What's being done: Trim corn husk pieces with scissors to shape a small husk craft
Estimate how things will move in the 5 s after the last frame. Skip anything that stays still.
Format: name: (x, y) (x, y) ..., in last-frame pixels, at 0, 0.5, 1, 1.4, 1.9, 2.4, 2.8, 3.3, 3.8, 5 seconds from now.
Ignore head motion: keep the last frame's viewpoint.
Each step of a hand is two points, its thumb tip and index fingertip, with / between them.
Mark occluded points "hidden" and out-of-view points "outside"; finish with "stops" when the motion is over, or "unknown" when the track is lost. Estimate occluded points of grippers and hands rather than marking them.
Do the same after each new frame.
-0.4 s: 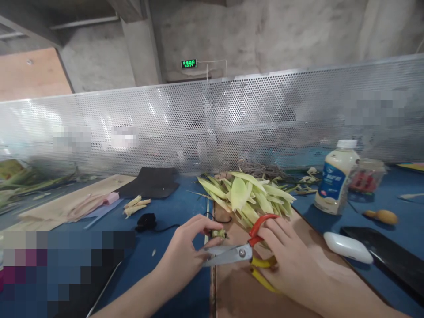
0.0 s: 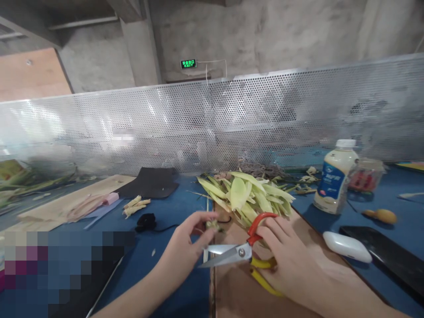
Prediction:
red and yellow handled scissors: (243, 253) (243, 243) (243, 241) (249, 229) (267, 237) (256, 253) (253, 252) stops
small woven corn husk craft: (212, 225) (212, 229) (203, 221) (203, 219) (209, 221) (214, 231) (216, 232) (214, 232) (213, 230) (211, 228)
left hand: (212, 227)/(217, 217) (220, 244)/(219, 222) (199, 229)/(219, 226) (193, 227)/(205, 206) (206, 224)/(205, 217) (218, 234)/(214, 225) (217, 233)/(216, 226) (217, 235)/(216, 227) (217, 234)/(217, 226) (215, 231)/(216, 225)
right hand: (255, 260)/(254, 239) (260, 250)/(255, 240) (261, 248)/(257, 236) (265, 240)/(260, 229) (260, 247)/(262, 250) (266, 275)/(268, 264) (266, 278)/(268, 267) (262, 275)/(265, 267) (263, 277)/(264, 266) (265, 274)/(271, 269)

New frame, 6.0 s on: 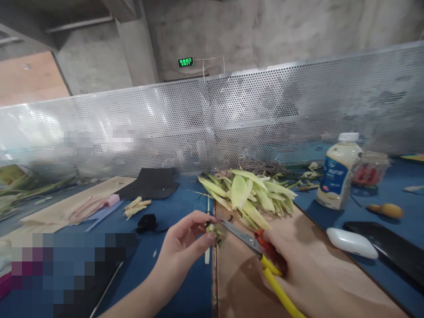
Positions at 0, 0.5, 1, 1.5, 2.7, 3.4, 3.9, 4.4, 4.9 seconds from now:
red and yellow handled scissors: (256, 246) (253, 250) (253, 252) (252, 251) (253, 246) (252, 245) (257, 240) (260, 235) (252, 251)
left hand: (215, 233)/(216, 225) (215, 231)/(215, 220) (215, 233)/(217, 222) (217, 236)/(219, 225) (217, 236)/(219, 224) (216, 232)/(218, 221) (216, 231)/(218, 222) (212, 224)/(214, 219) (218, 238)/(218, 227)
right hand: (274, 267)/(279, 264) (272, 269)/(274, 266) (277, 270)/(275, 265) (279, 270)/(269, 263) (277, 260)/(268, 252) (269, 259)/(268, 251) (273, 254)/(275, 253) (266, 252)/(270, 250) (268, 266)/(278, 261)

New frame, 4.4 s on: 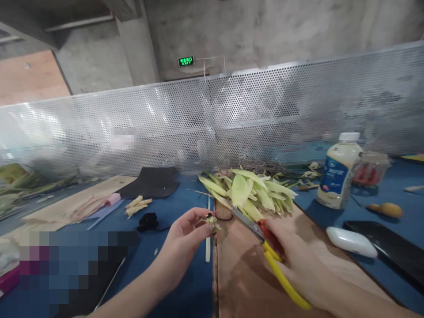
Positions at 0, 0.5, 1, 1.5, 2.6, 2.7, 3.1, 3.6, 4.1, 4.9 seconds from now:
red and yellow handled scissors: (260, 234) (253, 249) (252, 253) (257, 243) (255, 252) (254, 250) (254, 250) (255, 249) (263, 233) (262, 247)
small woven corn husk craft: (213, 222) (216, 229) (216, 231) (218, 236) (222, 245) (222, 243) (221, 241) (222, 238) (222, 235) (211, 218)
left hand: (213, 223)/(214, 218) (218, 236)/(219, 226) (217, 236)/(216, 226) (218, 239)/(222, 235) (227, 250)/(232, 240) (225, 245)/(231, 240) (224, 248)/(229, 235) (224, 248)/(228, 235) (221, 233)/(225, 229) (210, 218)/(211, 215)
right hand: (266, 250)/(270, 249) (268, 264)/(278, 259) (273, 267)/(277, 264) (277, 255)/(282, 251) (272, 260)/(273, 249) (272, 259)/(272, 246) (276, 257)/(271, 247) (276, 257)/(270, 244) (274, 247)/(278, 244) (257, 269)/(270, 274)

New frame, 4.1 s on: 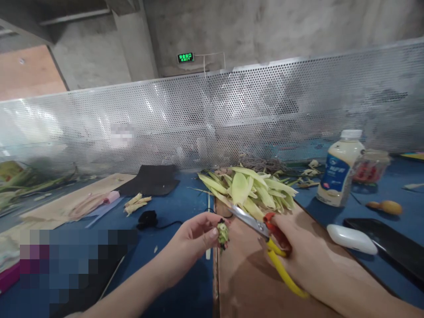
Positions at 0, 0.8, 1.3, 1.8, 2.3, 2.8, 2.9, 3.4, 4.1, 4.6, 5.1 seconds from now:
red and yellow handled scissors: (264, 231) (263, 245) (263, 238) (263, 231) (263, 226) (257, 231) (256, 235) stops
small woven corn husk craft: (223, 233) (212, 216) (221, 222) (240, 262) (216, 228) (217, 227) (215, 228) (215, 226) (216, 224) (213, 223) (212, 224)
left hand: (222, 231)/(225, 227) (210, 215)/(212, 213) (221, 226)/(222, 222) (242, 270)/(248, 260) (221, 235)/(220, 220) (222, 237)/(221, 222) (223, 240)/(225, 223) (222, 233)/(228, 217) (218, 227)/(223, 218) (216, 225)/(220, 218) (218, 231)/(220, 217)
right hand: (274, 244)/(278, 242) (258, 266)/(271, 271) unknown

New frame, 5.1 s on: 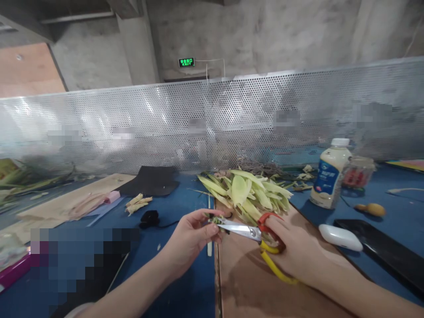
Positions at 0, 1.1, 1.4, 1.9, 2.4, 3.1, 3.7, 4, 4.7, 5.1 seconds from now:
red and yellow handled scissors: (254, 233) (257, 230) (256, 230) (255, 230) (255, 230) (255, 232) (255, 233) (255, 233) (254, 231) (261, 220)
left hand: (222, 227)/(223, 215) (226, 228)/(218, 217) (224, 225)/(217, 216) (223, 227)/(216, 219) (224, 228)/(215, 220) (224, 230)/(215, 224) (225, 231)/(216, 224) (225, 231)/(216, 224) (224, 228)/(216, 221) (220, 221)/(212, 214)
right hand: (268, 241)/(266, 235) (269, 243)/(268, 232) (268, 241)/(267, 230) (269, 241)/(268, 233) (269, 240)/(268, 232) (269, 242)/(269, 232) (270, 243)/(269, 231) (269, 242)/(269, 231) (269, 239)/(269, 232) (269, 233)/(269, 222)

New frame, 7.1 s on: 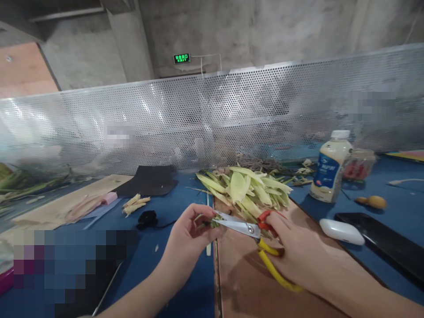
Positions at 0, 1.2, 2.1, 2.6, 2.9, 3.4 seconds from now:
left hand: (223, 228)/(212, 219) (221, 229)/(212, 219) (220, 225)/(216, 214) (221, 225)/(219, 214) stops

